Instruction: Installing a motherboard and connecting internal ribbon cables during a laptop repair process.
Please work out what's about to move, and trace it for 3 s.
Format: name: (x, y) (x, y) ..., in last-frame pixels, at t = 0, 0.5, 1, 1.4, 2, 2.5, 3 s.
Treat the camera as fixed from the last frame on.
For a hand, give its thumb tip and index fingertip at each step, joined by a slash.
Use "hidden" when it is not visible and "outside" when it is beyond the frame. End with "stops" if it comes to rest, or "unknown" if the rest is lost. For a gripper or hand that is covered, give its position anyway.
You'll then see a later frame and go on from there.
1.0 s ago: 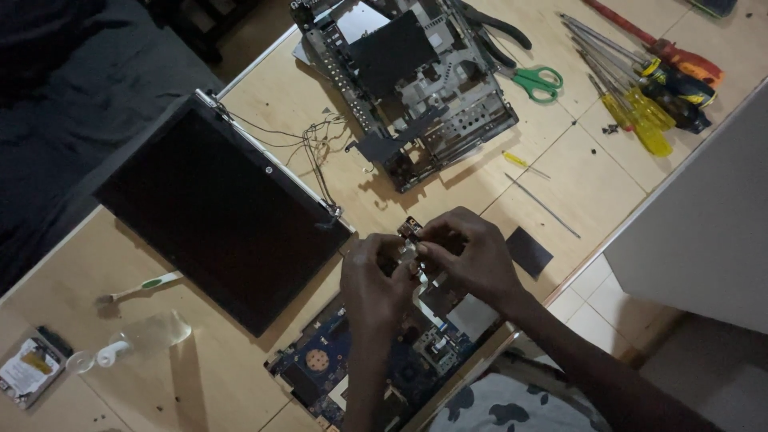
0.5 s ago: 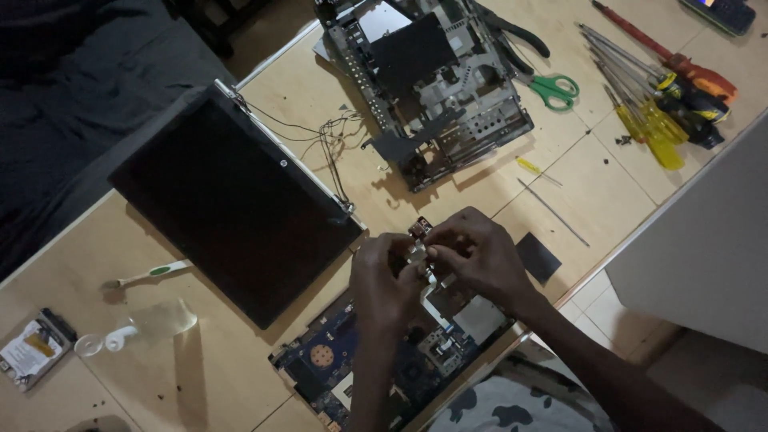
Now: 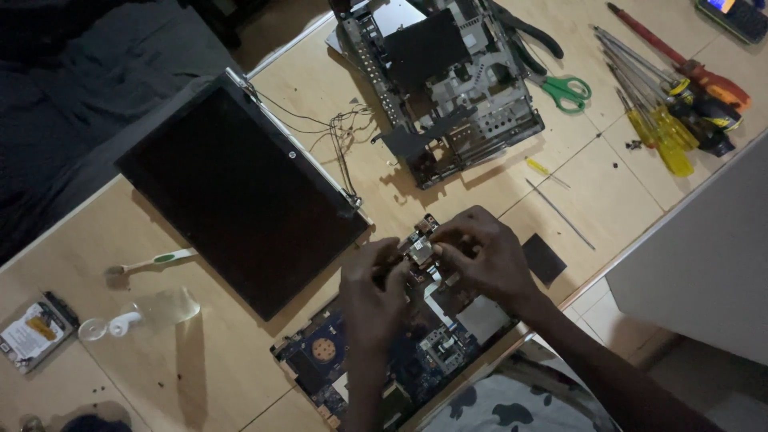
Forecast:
left hand: (412, 266)/(398, 242) (424, 263)/(406, 250) (431, 258)/(421, 239) (432, 258)/(421, 242) (436, 260)/(423, 242) (436, 259)/(421, 240) (434, 286)/(410, 261)
right hand: (433, 247)/(432, 234) (430, 247)/(431, 234) (437, 248)/(431, 235) (445, 244)/(435, 233) (453, 245)/(439, 232) (539, 208)/(528, 193) (564, 215)/(550, 204)

